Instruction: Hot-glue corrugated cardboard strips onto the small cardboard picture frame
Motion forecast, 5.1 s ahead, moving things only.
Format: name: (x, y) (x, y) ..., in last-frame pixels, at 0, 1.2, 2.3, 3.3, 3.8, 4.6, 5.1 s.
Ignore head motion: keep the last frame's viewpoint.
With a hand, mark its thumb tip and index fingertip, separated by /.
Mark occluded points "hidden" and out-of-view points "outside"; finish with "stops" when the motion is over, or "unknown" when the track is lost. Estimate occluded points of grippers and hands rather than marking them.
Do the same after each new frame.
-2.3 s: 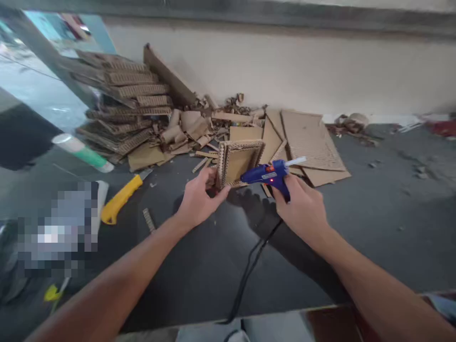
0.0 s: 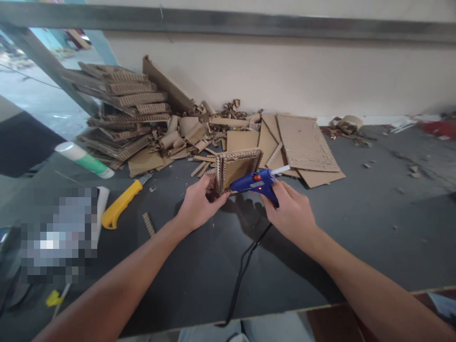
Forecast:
blue hot glue gun: (259, 182) (274, 169) (261, 164) (267, 170) (264, 171) (258, 176) (253, 180)
small cardboard picture frame: (237, 171) (232, 168) (231, 182) (239, 201) (239, 201) (224, 213) (224, 215)
corrugated cardboard strip: (149, 224) (149, 224) (149, 224) (149, 224) (165, 236) (207, 208) (208, 209)
left hand: (226, 193)/(219, 181) (227, 192)/(214, 172) (218, 188)/(212, 171) unknown
right hand: (265, 193)/(263, 184) (275, 175)/(274, 183) (273, 186)/(263, 179) (278, 190)/(271, 179) (269, 192)/(264, 182) (264, 195)/(259, 186) (258, 199)/(254, 188)

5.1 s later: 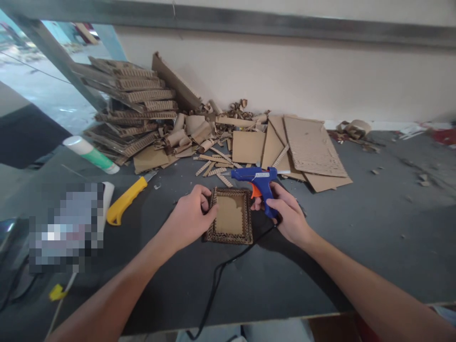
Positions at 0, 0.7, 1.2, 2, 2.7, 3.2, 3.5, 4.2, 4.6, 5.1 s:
corrugated cardboard strip: (214, 209) (215, 205) hidden hidden (209, 200) stops
left hand: (217, 205)/(210, 199) (221, 204)/(213, 189) (211, 203)/(212, 194) (211, 202)/(214, 201) (214, 200)/(212, 194) (213, 202)/(215, 198) (215, 204)/(215, 199) (206, 206)/(213, 199) (207, 201)/(209, 195) (208, 201)/(208, 198)
right hand: (265, 201)/(260, 190) (263, 201)/(257, 191) (266, 200)/(260, 190) (265, 200)/(260, 192) (266, 201)/(260, 191) (265, 201)/(260, 191) (266, 200)/(261, 190) (264, 192)/(269, 195) (272, 199)/(264, 189) (267, 197)/(266, 190)

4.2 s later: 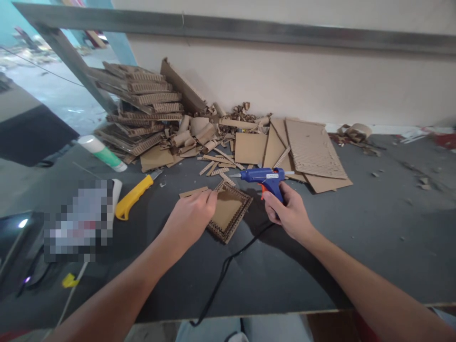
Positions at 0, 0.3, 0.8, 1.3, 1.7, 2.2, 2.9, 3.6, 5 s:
blue hot glue gun: (268, 181) (263, 178) (267, 175) (263, 182) (260, 186) (253, 198) (246, 204) (244, 201) (251, 190)
left hand: (208, 203)/(215, 197) (210, 199)/(212, 193) (210, 199)/(210, 197) (216, 199)/(213, 194) (220, 200)/(219, 196) stops
right hand: (265, 190)/(270, 194) (272, 198)/(265, 188) (268, 195)/(267, 189) (263, 194)/(263, 193) (259, 196)/(262, 196) (253, 211)/(256, 203) (250, 215)/(249, 207) (251, 211)/(249, 199) (257, 200)/(258, 191)

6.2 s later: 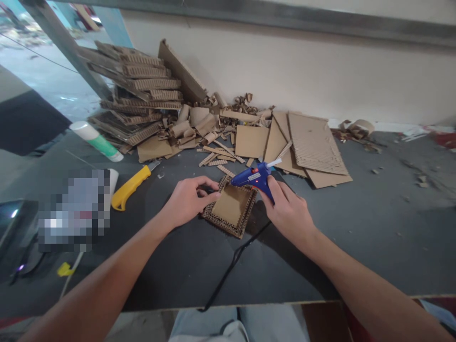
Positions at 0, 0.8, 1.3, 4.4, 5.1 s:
blue hot glue gun: (256, 178) (262, 177) (265, 176) hidden (286, 163)
left hand: (222, 195)/(216, 193) (220, 194)/(219, 191) (223, 196)/(219, 190) (222, 185)/(221, 184) (233, 186)/(235, 189)

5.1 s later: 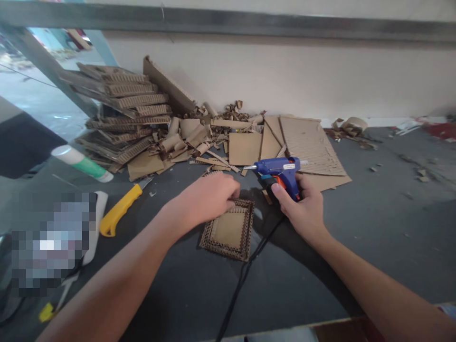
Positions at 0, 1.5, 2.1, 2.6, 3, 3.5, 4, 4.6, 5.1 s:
blue hot glue gun: (282, 171) (281, 172) (282, 171) (284, 171) (255, 193) (252, 195) (253, 194) (261, 189) (266, 189)
short corrugated cardboard strip: (234, 204) (234, 201) (232, 200) (230, 199) stops
left hand: (229, 200)/(232, 202) (229, 206)/(231, 200) (228, 196)/(223, 201) (227, 197)/(224, 201) (219, 194)/(216, 193) (218, 200)/(218, 195) (219, 200)/(215, 201) stops
right hand: (273, 186)/(279, 180) (272, 188)/(278, 181) (273, 187)/(280, 180) (274, 186)/(281, 180) (259, 204)/(265, 192) (261, 205)/(260, 192) (263, 204)/(261, 192) (271, 201)/(268, 191) (281, 201)/(277, 191)

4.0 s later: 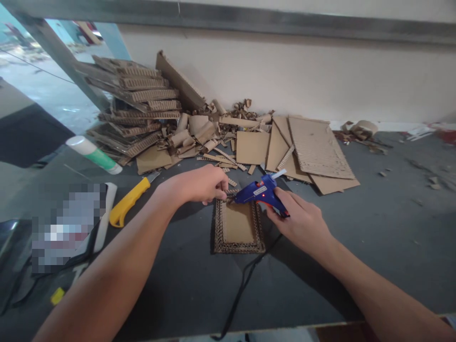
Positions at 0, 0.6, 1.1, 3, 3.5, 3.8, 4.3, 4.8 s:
blue hot glue gun: (261, 192) (269, 188) (274, 188) (296, 168) (293, 169) (291, 170) stops
left hand: (225, 197)/(222, 198) (222, 196)/(220, 198) (222, 197)/(220, 196) (234, 202)/(231, 203) (238, 199)/(232, 192) (237, 200)/(232, 192) (230, 198)/(227, 195) (230, 199)/(229, 193)
right hand: (271, 203)/(269, 191) (279, 200)/(276, 190) (289, 200)/(285, 190) (287, 182)/(292, 179) (285, 183)/(290, 179) (282, 184)/(288, 179) stops

